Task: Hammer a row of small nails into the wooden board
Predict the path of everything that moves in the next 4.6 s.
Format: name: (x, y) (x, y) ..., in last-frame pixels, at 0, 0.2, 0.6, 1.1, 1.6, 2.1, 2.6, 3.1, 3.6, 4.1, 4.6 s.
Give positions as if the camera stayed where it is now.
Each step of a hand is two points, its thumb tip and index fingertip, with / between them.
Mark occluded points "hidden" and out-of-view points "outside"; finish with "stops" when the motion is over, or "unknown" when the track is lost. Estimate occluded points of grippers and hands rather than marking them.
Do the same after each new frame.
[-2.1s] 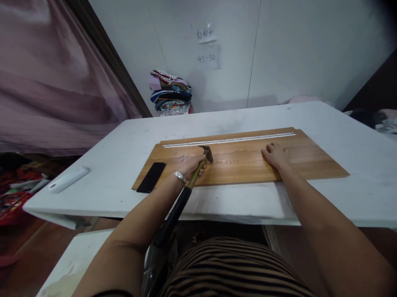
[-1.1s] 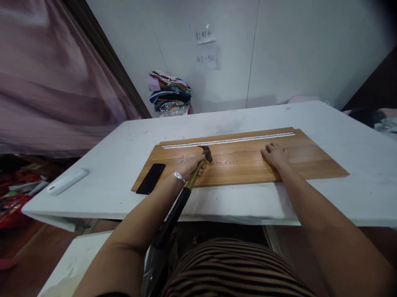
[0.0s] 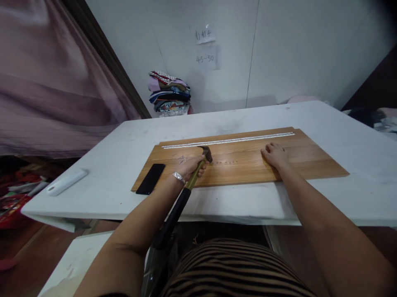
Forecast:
claw hammer with yellow and black handle: (185, 191) (186, 190) (186, 191) (186, 191) (186, 190) (185, 190) (186, 191) (186, 191) (186, 190) (187, 190) (208, 186)
left hand: (204, 156)/(207, 162) (203, 155)/(207, 161) (204, 156)/(207, 162) (204, 156)/(207, 162) (203, 155)/(207, 162) (204, 155)/(207, 161) (204, 156)/(207, 163) (204, 156)/(207, 162) (203, 155)/(207, 161) (204, 155)/(208, 161) (214, 146)/(215, 150)

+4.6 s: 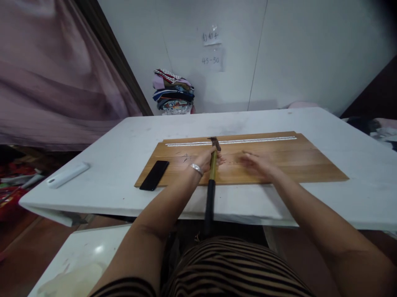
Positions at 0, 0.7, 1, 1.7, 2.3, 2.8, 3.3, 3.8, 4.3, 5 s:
claw hammer with yellow and black handle: (212, 185) (253, 183) (259, 175) (265, 177) (261, 177) stops
small metal nail: hidden hidden hidden hidden hidden hidden (198, 155) (215, 160) stops
left hand: (218, 146)/(220, 149) (235, 168)/(233, 171) (190, 160)/(191, 161) (189, 160)/(191, 161) (190, 158)/(191, 159) (190, 159)/(192, 158) (198, 157)/(200, 157) (214, 162)/(217, 163) (215, 162)/(218, 164) (213, 161)/(213, 160)

